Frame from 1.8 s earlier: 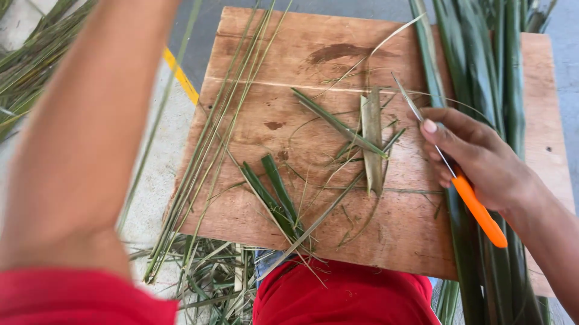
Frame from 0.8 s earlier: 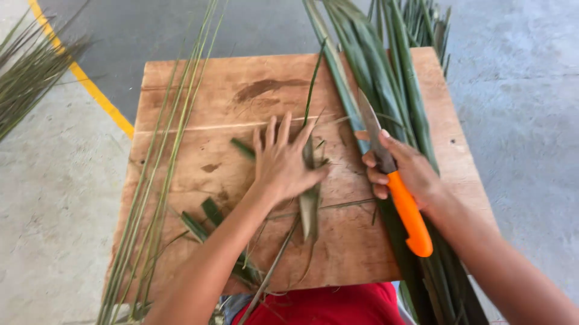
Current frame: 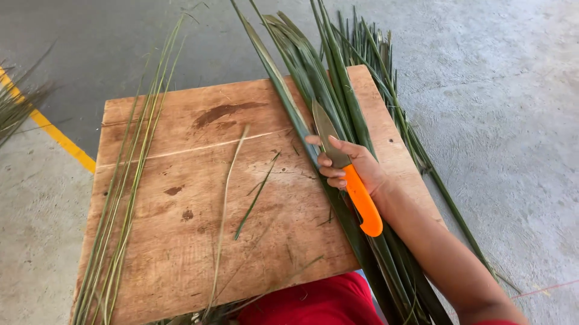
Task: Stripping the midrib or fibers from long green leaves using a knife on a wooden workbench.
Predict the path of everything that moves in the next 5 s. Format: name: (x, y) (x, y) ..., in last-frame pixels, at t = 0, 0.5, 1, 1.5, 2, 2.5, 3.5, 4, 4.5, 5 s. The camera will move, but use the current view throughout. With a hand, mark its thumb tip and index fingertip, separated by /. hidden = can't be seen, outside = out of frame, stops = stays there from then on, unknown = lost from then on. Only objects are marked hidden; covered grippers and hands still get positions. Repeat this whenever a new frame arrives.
orange-handled knife: (348, 168) (398, 164) (409, 178) (413, 172) (396, 159) (413, 163) hidden hidden (303, 81) (296, 205)
long green palm leaf: (366, 149) (366, 149) (375, 161) (374, 150) (370, 165) (368, 139) hidden hidden (230, 125) (202, 133)
short green leaf sliver: (257, 196) (257, 196) (257, 196) (256, 212) (271, 233) (273, 255) (250, 245) stops
right hand: (335, 136)/(312, 139) (372, 143)/(375, 136) (380, 166)/(391, 172) (389, 149)/(397, 156) (379, 165)/(394, 161) (381, 140)/(387, 143) unknown

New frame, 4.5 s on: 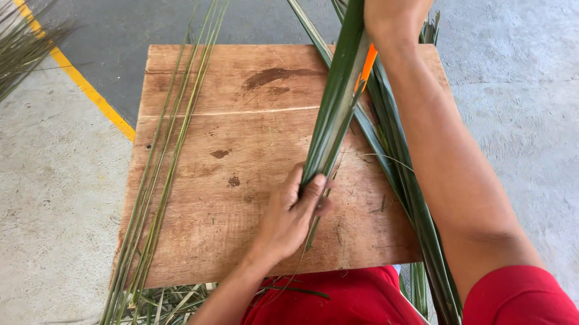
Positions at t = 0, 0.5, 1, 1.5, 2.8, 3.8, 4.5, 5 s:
orange-handled knife: (371, 54) (356, 189) (342, 204) (333, 196) (334, 205) (350, 153) (357, 116) (331, 180)
long green palm leaf: (342, 90) (303, 93) (323, 100) (324, 99) (347, 91) (326, 133) (323, 134) (312, 133)
left hand: (318, 179)/(328, 173) (283, 173)/(296, 180) (292, 185)/(303, 194) (291, 192)/(308, 194) (297, 213)/(309, 229) (280, 252)/(285, 269) unknown
right hand: outside/(371, 4) (337, 173)/(321, 158) (324, 187)/(306, 170) (321, 202)/(312, 183) (322, 222)/(307, 186) (334, 164)/(354, 100) (339, 128)/(332, 78) (311, 199)/(294, 178)

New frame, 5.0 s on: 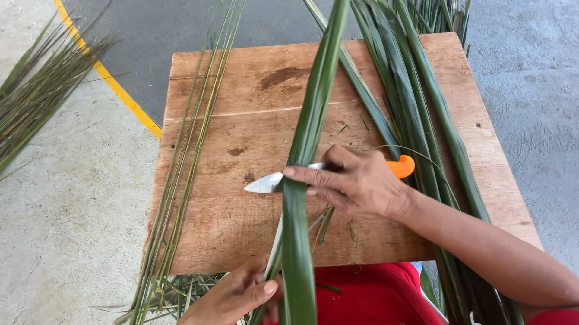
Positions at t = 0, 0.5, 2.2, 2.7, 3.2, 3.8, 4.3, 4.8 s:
orange-handled knife: (327, 172) (322, 186) (425, 27) (441, 53) (461, 85) (386, 150) (405, 68) (380, 137)
long green palm leaf: (309, 126) (293, 118) (305, 147) (281, 143) (265, 140) (344, 137) (339, 138) (353, 126)
left hand: (271, 285)/(284, 275) (274, 233)/(285, 209) unknown
right hand: (310, 192)/(288, 171) (297, 207)/(271, 186) (394, 17)/(407, 20) unknown

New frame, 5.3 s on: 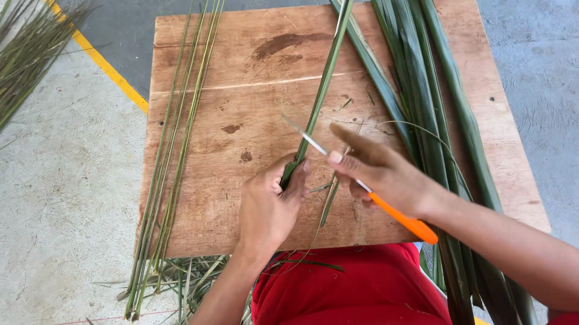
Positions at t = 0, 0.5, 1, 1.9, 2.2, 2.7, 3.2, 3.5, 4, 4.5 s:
orange-handled knife: (360, 183) (340, 181) (328, 173) (346, 138) (348, 132) (352, 159) (359, 160) (356, 164) (334, 189) (330, 187)
long green palm leaf: (324, 86) (348, 80) (353, 80) (343, 72) (340, 72) (356, 82) (355, 86) (345, 87) (339, 92) (335, 92)
left hand: (307, 169)/(310, 159) (310, 171)/(310, 162) (302, 178)/(304, 167) (307, 184)/(302, 159) (302, 190)/(297, 170) (310, 189)/(293, 166) (304, 191)/(300, 171) (301, 185)/(301, 178) (300, 185)/(292, 181) (300, 188)/(294, 185)
right hand: (331, 159)/(336, 125) (318, 174)/(319, 143) (309, 184)/(316, 146) (324, 159)/(331, 108) (329, 148)/(339, 98) (336, 143)/(316, 142) (339, 135)/(325, 153) (332, 139)/(317, 149) (314, 194)/(320, 167) (308, 187)/(311, 176)

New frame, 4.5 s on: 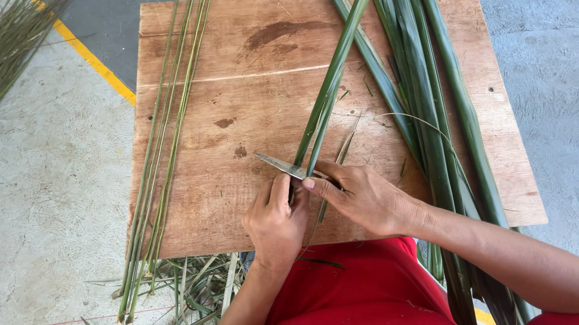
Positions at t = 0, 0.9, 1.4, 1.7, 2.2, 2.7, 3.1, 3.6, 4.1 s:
orange-handled knife: (327, 182) (343, 161) (349, 90) (342, 102) (337, 160) (340, 172) (356, 125) (337, 169) (339, 170)
long green palm leaf: (332, 83) (332, 80) (319, 101) (307, 106) (331, 101) (327, 94) (322, 102) (310, 105) (312, 109)
left hand: (297, 184)/(291, 180) (296, 189)/(296, 185) (273, 242)/(268, 239) (245, 272)/(238, 268) (230, 241)/(217, 208) (282, 205)/(291, 188) (255, 245)/(263, 230) (285, 242)/(285, 207) (284, 210)/(296, 198)
right hand: (305, 182)/(308, 171) (316, 173)/(321, 147) (329, 98)/(332, 84) (320, 118)/(312, 83) (315, 181)/(307, 149) (314, 188)/(313, 152) (331, 142)/(341, 85) (313, 186)/(310, 136) (316, 187)/(309, 144)

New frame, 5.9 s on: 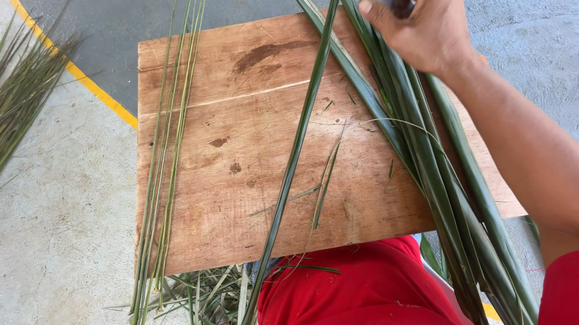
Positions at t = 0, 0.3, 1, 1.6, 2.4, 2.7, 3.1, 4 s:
orange-handled knife: (403, 7) (411, 22) (441, 71) (380, 156) (401, 132) (408, 123) (341, 211) (328, 213)
long green palm leaf: (299, 140) hidden hidden (351, 109) (342, 115) (299, 109) (324, 100) (335, 101)

